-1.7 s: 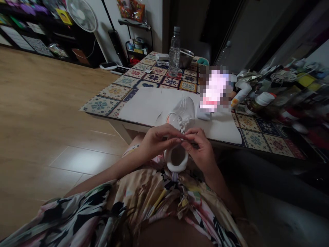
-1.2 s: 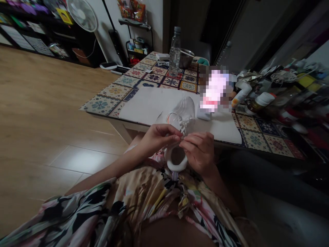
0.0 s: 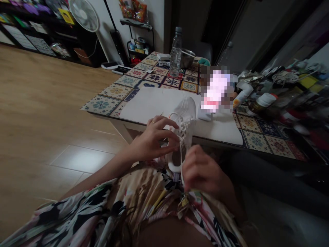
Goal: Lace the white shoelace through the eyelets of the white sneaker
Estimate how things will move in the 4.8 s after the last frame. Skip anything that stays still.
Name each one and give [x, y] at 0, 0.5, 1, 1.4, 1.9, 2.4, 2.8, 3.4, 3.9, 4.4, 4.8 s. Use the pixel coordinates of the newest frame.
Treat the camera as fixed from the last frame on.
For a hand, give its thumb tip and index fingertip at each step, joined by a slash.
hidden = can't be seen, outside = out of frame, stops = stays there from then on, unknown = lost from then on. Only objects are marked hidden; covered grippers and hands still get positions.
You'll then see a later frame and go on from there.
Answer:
white shoelace: [181, 144] [183, 145] [180, 143] [182, 141] [184, 143] [186, 144] [188, 150] [189, 150] [188, 147] [182, 141] [181, 141]
left hand: [177, 148]/[177, 144] [180, 150]/[180, 150] [177, 162]/[173, 160] [177, 156]/[176, 147] [152, 146]/[151, 152] [182, 160]/[191, 142] [189, 158]/[185, 160] [185, 159]/[183, 161] [182, 142]/[174, 144] [150, 111]/[145, 115] [169, 142]/[168, 143]
right hand: [183, 184]/[185, 187] [186, 148]/[180, 147] [183, 150]/[181, 150] [187, 153]/[186, 155] [238, 158]/[225, 163] [208, 149]/[207, 152] [192, 161]/[188, 163] [194, 161]/[187, 160] [200, 159]/[198, 161] [236, 158]/[224, 158] [191, 149]/[191, 150]

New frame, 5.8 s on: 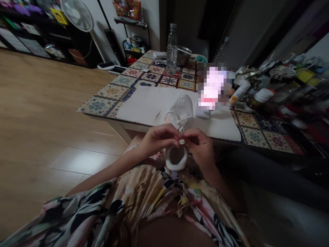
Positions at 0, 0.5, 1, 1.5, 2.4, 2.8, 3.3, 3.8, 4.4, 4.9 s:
white shoelace: [182, 139] [182, 137] [181, 135] [181, 135] [177, 138] [178, 141] [180, 143] [179, 143] [179, 137] [186, 149]
left hand: [181, 144]/[180, 139] [182, 143]/[177, 142] [181, 141]/[179, 139] [182, 139]/[178, 139] [178, 125]/[171, 116] [172, 149]/[173, 145] [176, 146]/[176, 141] [179, 144]/[177, 144] [150, 143]/[148, 148] [185, 162]/[189, 154]
right hand: [182, 139]/[182, 139] [186, 137]/[186, 139] [182, 142]/[179, 141] [183, 146]/[177, 145] [178, 155]/[182, 156] [180, 147]/[180, 147] [190, 143]/[189, 145] [185, 147]/[182, 146] [218, 152]/[208, 158] [191, 154]/[190, 156]

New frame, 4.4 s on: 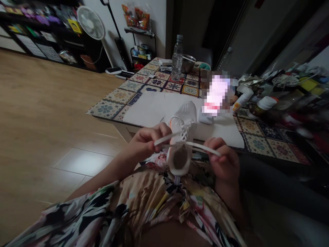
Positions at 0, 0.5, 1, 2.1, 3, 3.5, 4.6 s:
white shoelace: [184, 142] [191, 154] [191, 158] [182, 145] stops
left hand: [157, 147]/[154, 151] [190, 167]/[193, 159] [193, 174]/[191, 174] [156, 114]/[151, 118] [169, 144]/[169, 148] [165, 141]/[167, 144] [164, 144]/[159, 146]
right hand: [223, 158]/[212, 164] [195, 159]/[194, 161] [195, 162]/[195, 167] [226, 151]/[222, 154] [194, 151]/[194, 154] [196, 151]/[195, 151] [207, 151]/[205, 156]

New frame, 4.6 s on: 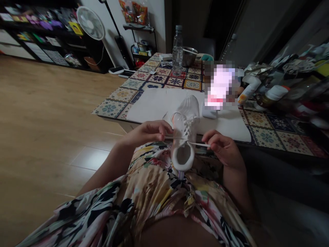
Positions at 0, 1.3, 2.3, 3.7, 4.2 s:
white shoelace: [186, 141] [187, 134] [186, 137] [188, 145] [188, 145]
left hand: [167, 140]/[162, 142] [186, 140]/[184, 139] [182, 128]/[180, 132] [185, 146]/[184, 142] [187, 147]/[182, 146]
right hand: [211, 146]/[209, 151] [189, 140]/[186, 136] [188, 150]/[191, 155] [208, 212]/[205, 211] [192, 147]/[188, 146]

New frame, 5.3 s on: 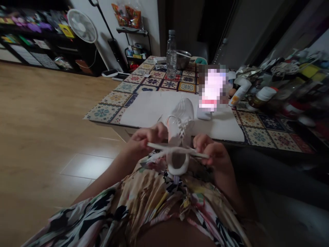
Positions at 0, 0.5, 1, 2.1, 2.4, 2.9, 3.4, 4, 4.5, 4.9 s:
white shoelace: [180, 148] [186, 147] [188, 153] [186, 152] [186, 143] [181, 143] stops
left hand: [148, 142]/[147, 148] [176, 158]/[180, 153] [186, 159]/[183, 163] [185, 155]/[185, 157] [169, 127]/[165, 130] [138, 112]/[133, 111] [172, 142]/[173, 139] [166, 145]/[164, 148] [174, 140]/[169, 141] [168, 150]/[167, 152]
right hand: [207, 163]/[204, 166] [203, 147]/[199, 144] [195, 157]/[188, 158] [189, 161]/[185, 157] [212, 155]/[207, 155] [237, 168]/[228, 165] [193, 151]/[193, 154] [197, 157]/[197, 156] [192, 147]/[191, 147] [188, 147]/[188, 146]

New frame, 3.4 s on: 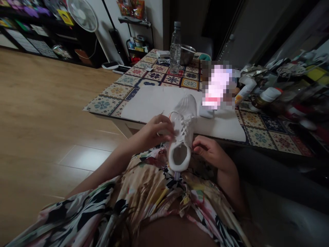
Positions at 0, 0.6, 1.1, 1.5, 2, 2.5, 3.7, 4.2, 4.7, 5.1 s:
left hand: [173, 139]/[174, 135] [169, 141]/[165, 144] [176, 136]/[171, 138] [170, 146]/[168, 148] [183, 144]/[182, 142] [186, 143]/[183, 141] [188, 138]/[183, 139] [179, 126]/[178, 129] [181, 126]/[178, 130] [183, 126]/[180, 129]
right hand: [194, 149]/[194, 151] [199, 155]/[198, 154] [195, 145]/[193, 144] [190, 145]/[190, 143] [186, 140]/[187, 138] [189, 136]/[188, 138] [186, 143]/[183, 141] [186, 159]/[188, 161] [185, 163]/[185, 166] [181, 165]/[182, 170]

